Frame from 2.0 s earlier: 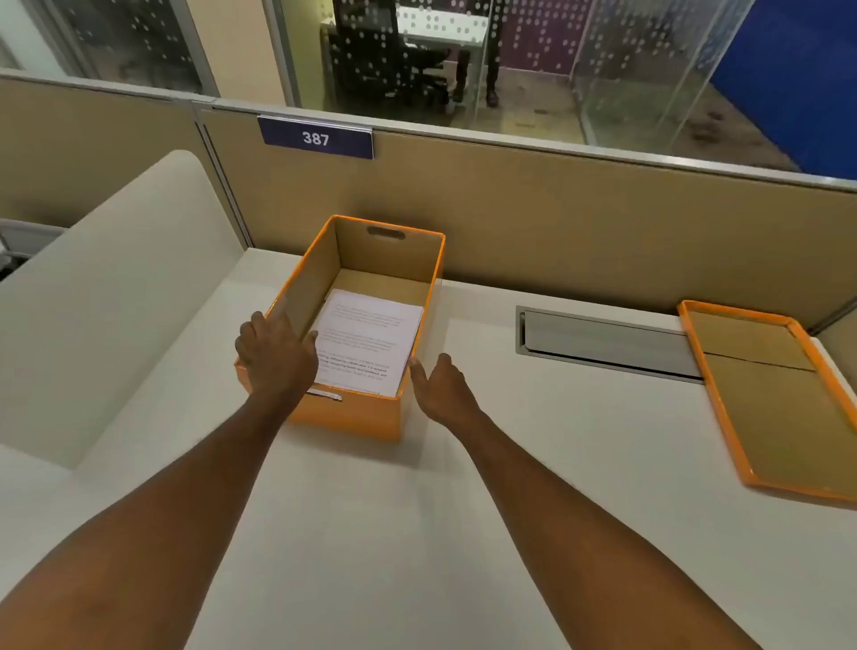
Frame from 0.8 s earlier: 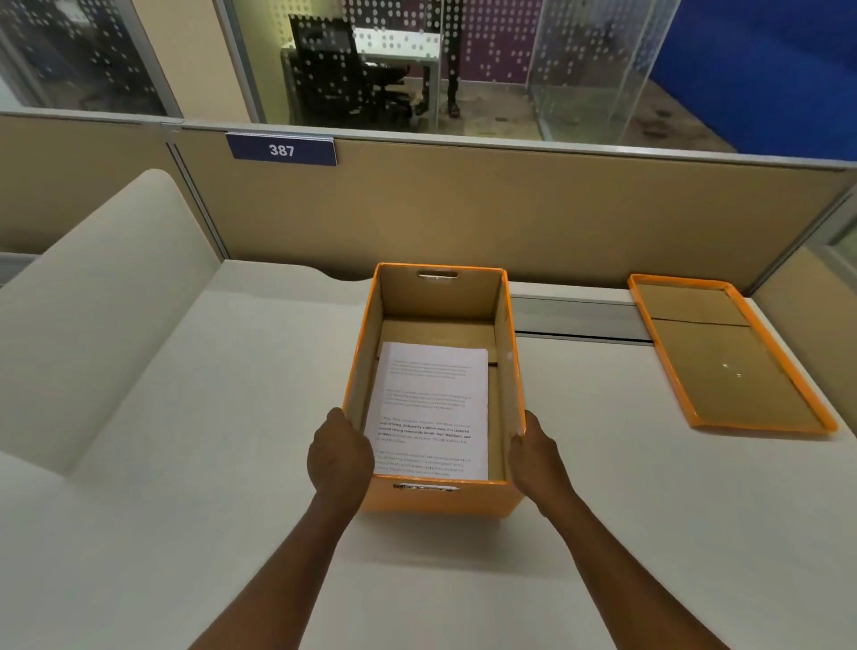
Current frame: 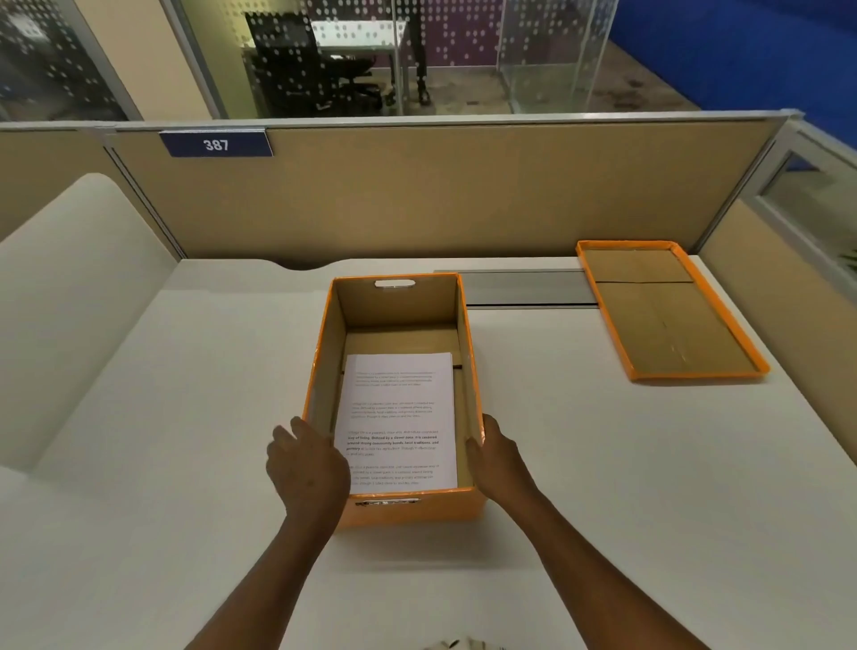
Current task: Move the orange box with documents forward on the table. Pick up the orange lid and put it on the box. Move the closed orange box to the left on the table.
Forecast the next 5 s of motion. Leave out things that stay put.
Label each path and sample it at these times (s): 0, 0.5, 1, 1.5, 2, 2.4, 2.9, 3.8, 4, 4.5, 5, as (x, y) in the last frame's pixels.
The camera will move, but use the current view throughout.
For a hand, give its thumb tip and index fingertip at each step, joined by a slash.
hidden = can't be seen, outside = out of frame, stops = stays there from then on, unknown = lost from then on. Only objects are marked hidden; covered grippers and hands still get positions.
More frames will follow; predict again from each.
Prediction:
orange cardboard box with documents: (396, 399) (368, 390) stops
orange box lid: (666, 310) (666, 310) (666, 310) (663, 313) (651, 319) (634, 319) (564, 304) (427, 356) (410, 376) (401, 390) (399, 386)
left hand: (323, 446)/(305, 438) (569, 377)/(565, 390) (628, 364)/(614, 378) (650, 354)/(624, 354) (617, 344)/(602, 352) (637, 320)/(597, 330) (616, 319)/(586, 312) (364, 384)/(352, 386) (329, 402)/(331, 398) (305, 420)/(313, 410) (304, 389)/(308, 386)
right hand: (466, 432)/(475, 415) (572, 386)/(586, 392) (703, 365)/(729, 375) (742, 368)/(769, 370) (736, 380)/(741, 378) (727, 362)/(739, 349) (567, 393)/(617, 342) (506, 403)/(523, 402) (483, 422)/(500, 421) (461, 430)/(488, 423) (454, 412)/(498, 396)

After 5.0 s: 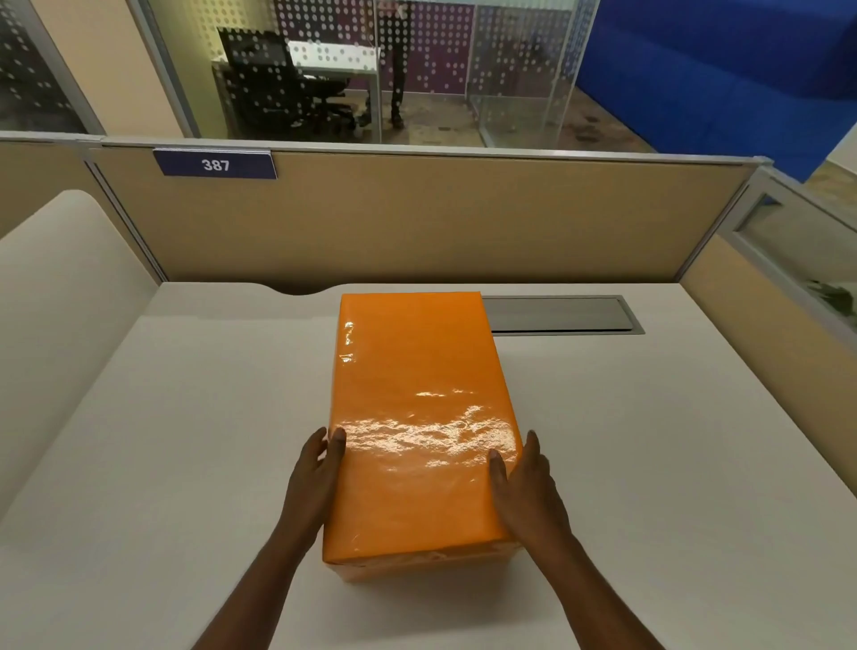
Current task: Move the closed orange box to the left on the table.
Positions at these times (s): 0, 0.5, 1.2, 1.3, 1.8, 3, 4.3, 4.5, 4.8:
orange cardboard box with documents: (422, 566) (422, 566) (422, 566) (422, 566) (422, 566) (423, 468) (423, 458) (397, 440) (290, 381)
orange box lid: (419, 420) (425, 420) (422, 420) (421, 422) (422, 415) (427, 419) (409, 424) (378, 403) (271, 337)
left hand: (338, 431)/(333, 425) (342, 343)/(354, 351) (349, 335)/(346, 326) (348, 335)/(347, 327) (357, 382)/(328, 366) (364, 451)/(323, 427) (330, 529)/(308, 491) (291, 496)/(279, 460) (184, 426)/(178, 400)
right hand: (493, 450)/(531, 430) (473, 349)/(486, 328) (470, 349)/(480, 330) (470, 349)/(480, 330) (485, 380)/(493, 361) (487, 449)/(511, 411) (517, 485)/(515, 455) (475, 461)/(476, 433) (348, 394)/(367, 368)

